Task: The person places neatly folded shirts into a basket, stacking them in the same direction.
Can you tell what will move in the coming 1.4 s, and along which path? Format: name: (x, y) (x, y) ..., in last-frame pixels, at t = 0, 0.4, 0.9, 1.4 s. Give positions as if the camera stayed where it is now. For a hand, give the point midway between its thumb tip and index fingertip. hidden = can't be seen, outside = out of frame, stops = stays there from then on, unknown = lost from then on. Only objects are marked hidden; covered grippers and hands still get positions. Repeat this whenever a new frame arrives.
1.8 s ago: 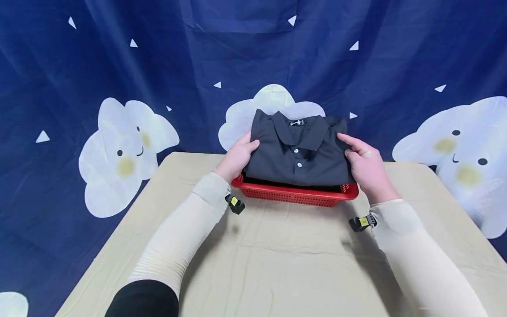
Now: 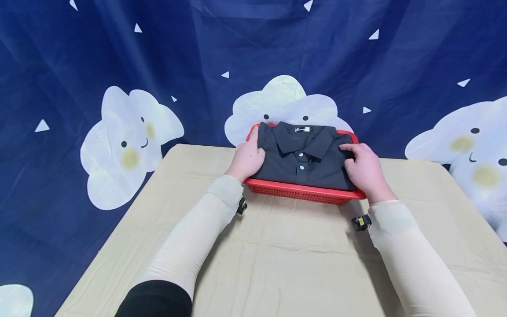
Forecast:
left hand: (258, 136) (262, 142) (265, 148) unknown
right hand: (346, 152) (343, 150) (334, 153) unknown

